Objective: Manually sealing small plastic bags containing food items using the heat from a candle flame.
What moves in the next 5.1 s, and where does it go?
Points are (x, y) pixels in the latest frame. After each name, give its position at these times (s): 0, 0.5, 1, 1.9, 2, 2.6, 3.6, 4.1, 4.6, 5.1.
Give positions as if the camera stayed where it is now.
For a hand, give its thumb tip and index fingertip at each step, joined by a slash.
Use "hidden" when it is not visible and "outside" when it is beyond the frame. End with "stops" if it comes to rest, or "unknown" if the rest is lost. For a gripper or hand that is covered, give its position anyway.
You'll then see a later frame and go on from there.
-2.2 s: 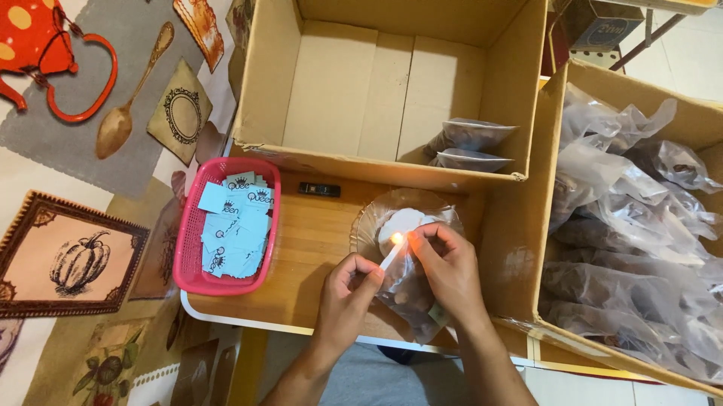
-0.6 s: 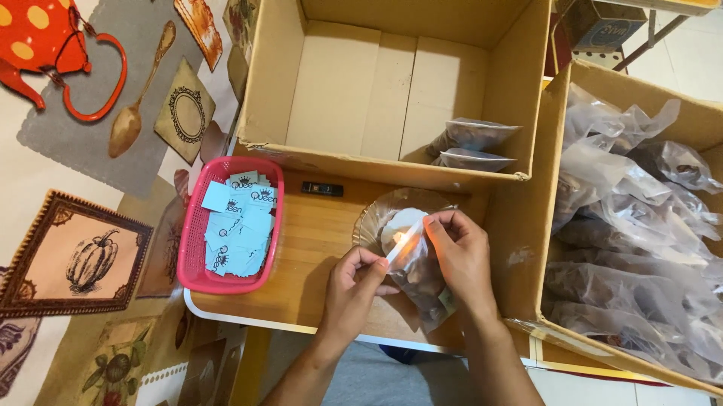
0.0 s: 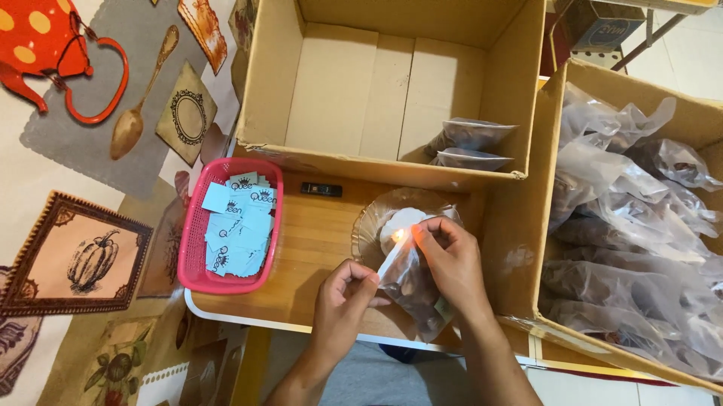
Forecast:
small clear plastic bag of brown food: (415, 289) (407, 307) (408, 329) (406, 340) (410, 340) (419, 339) (403, 328) (397, 326) (410, 329) (408, 318)
left hand: (377, 276)/(377, 286) (370, 303)/(363, 316) (383, 312)/(385, 316) (401, 331)/(401, 333) (403, 332)/(402, 333) (415, 332)/(414, 333) (387, 322)/(385, 325) (381, 322)/(384, 321) (403, 324)/(402, 325) (385, 307)/(381, 311)
right hand: (418, 228)/(414, 237) (404, 245)/(404, 259) (424, 289)/(422, 293) (425, 335)/(419, 324) (424, 335)/(419, 316) (423, 330)/(424, 330) (431, 322)/(431, 320) (415, 336)/(419, 303) (426, 329)/(422, 322) (433, 318)/(429, 313)

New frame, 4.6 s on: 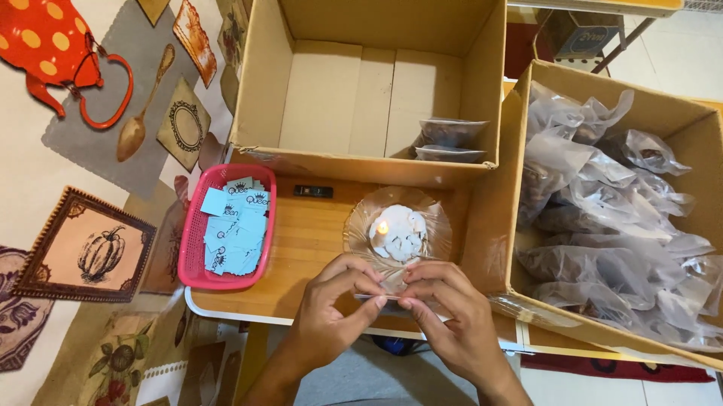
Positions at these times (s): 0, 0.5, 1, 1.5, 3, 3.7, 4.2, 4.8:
small clear plastic bag of brown food: (390, 303) (389, 296) (383, 295) (368, 281) (366, 268) (370, 278) (363, 261) (355, 249)
left hand: (384, 299)/(383, 301) (368, 287)/(365, 291) (362, 263)/(374, 252) (356, 241)/(362, 244) (366, 220)/(370, 229) (372, 234)/(373, 243) (359, 218)/(363, 224) (350, 207)/(353, 210)
right hand: (404, 302)/(400, 297) (412, 295)/(409, 291) (410, 266)/(409, 271) (398, 251)/(396, 262) (408, 262)/(410, 283) (408, 284)/(409, 303) (402, 258)/(402, 277) (392, 238)/(392, 256)

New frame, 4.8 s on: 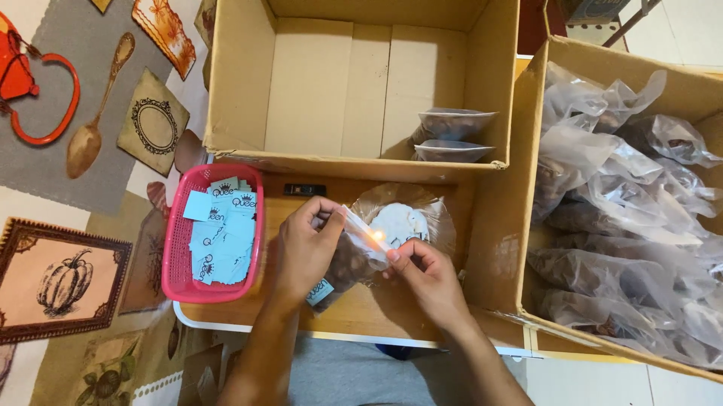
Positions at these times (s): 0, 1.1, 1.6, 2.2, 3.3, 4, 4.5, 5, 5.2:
small clear plastic bag of brown food: (348, 262) (354, 267) (364, 292) (383, 347) (405, 364) (457, 382) (481, 393) (480, 393) (466, 389)
left hand: (341, 215)/(345, 217) (345, 216)/(350, 223) (356, 245)/(359, 254) (363, 314)/(366, 315) (399, 340)/(402, 341) (457, 351)/(459, 350) (480, 374)/(480, 368) (451, 366)/(456, 366) (431, 371)/(438, 371)
right hand: (389, 249)/(389, 268) (399, 263)/(398, 279) (407, 293)/(405, 308) (402, 331)/(402, 326) (413, 346)/(412, 341) (476, 370)/(474, 368) (499, 382)/(497, 376) (519, 387)/(504, 381) (500, 390)/(502, 383)

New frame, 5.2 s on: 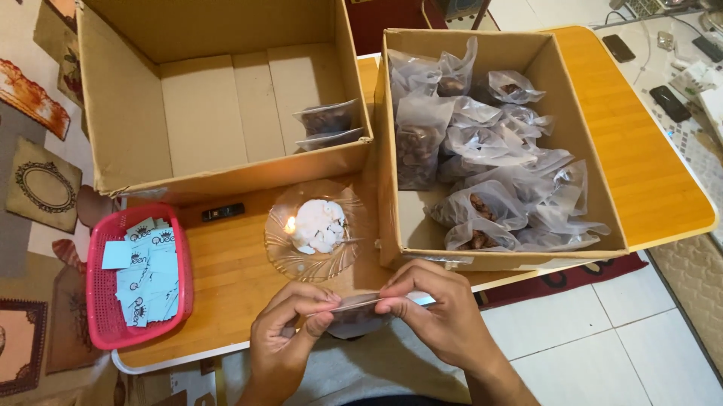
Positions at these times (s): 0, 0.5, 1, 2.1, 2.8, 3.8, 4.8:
small clear plastic bag of brown food: (356, 316) (347, 315) (347, 324) (309, 297) (316, 274) (304, 283) (305, 312)
left hand: (326, 312)/(337, 312) (312, 310)/(315, 320) (331, 306)/(339, 306) (274, 293)/(277, 303) (272, 269)/(281, 276) (260, 285)/(268, 297) (269, 305)/(273, 319)
right hand: (377, 305)/(382, 301) (383, 294)/(382, 296) (355, 307)/(353, 309) (327, 255)/(328, 262) (313, 220)/(310, 224) (292, 230)/(293, 236) (335, 279)/(338, 287)

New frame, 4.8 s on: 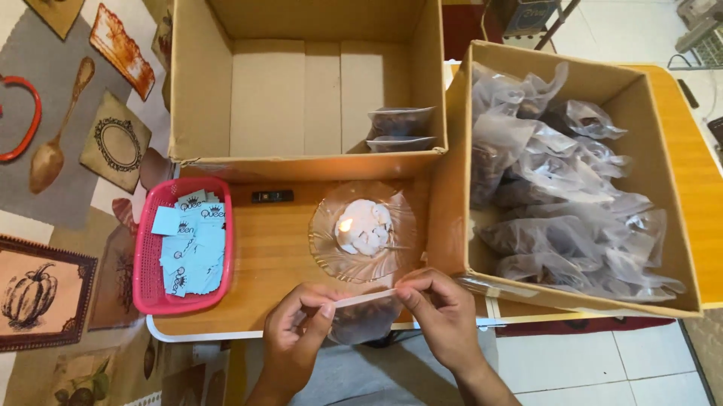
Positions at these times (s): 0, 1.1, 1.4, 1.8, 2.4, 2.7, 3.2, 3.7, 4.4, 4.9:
small clear plastic bag of brown food: (363, 318) (395, 333) (397, 329) (398, 330) (378, 339) (369, 330) (342, 320) (373, 322) (376, 318) (379, 322)
left hand: (329, 304)/(328, 318) (367, 313)/(370, 321) (366, 310)/(368, 318) (361, 312)/(365, 317) (368, 321)/(375, 316) (351, 312)/(355, 313) (314, 294)/(327, 291) (371, 300)/(378, 298) (349, 291)/(360, 296) (369, 303)/(375, 301)
right hand: (398, 290)/(398, 298) (423, 320)/(422, 314) (429, 317)/(435, 317) (447, 313)/(442, 317) (384, 329)/(385, 321) (376, 320)/(393, 310) (380, 306)/(392, 303) (379, 304)/(384, 300) (422, 311)/(435, 310) (396, 324)/(394, 283)

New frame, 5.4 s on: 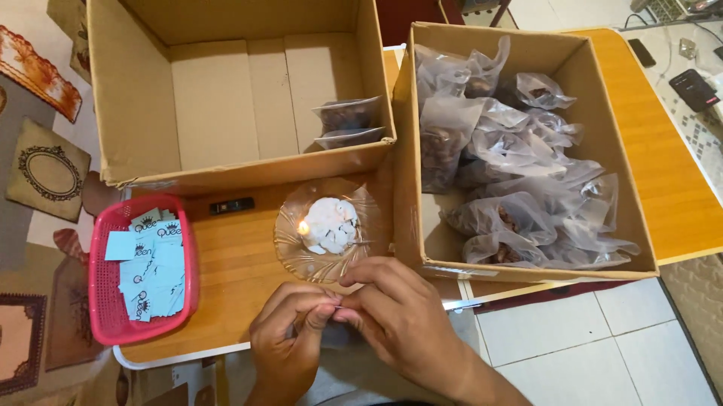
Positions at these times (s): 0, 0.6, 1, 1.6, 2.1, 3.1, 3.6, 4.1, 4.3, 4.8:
small clear plastic bag of brown food: (338, 329) (338, 323) (328, 323) (318, 338) (293, 305) (300, 289) (310, 290) (314, 288) (313, 287) (308, 289)
left hand: (327, 301)/(336, 304) (312, 296)/(321, 303) (293, 295)/(302, 301) (314, 308)/(317, 309) (255, 290)/(291, 276) (276, 259)/(282, 254) (304, 267)/(296, 252) (307, 267)/(297, 248) (304, 266)/(294, 248) (299, 269)/(291, 252)
right hand: (338, 312)/(348, 305) (366, 312)/(382, 304) (381, 315)/(386, 313) (319, 317)/(327, 316) (305, 289)/(314, 294) (314, 247)/(323, 261) (325, 242)/(328, 255) (328, 240)/(329, 251) (325, 239)/(327, 251) (315, 240)/(323, 253)

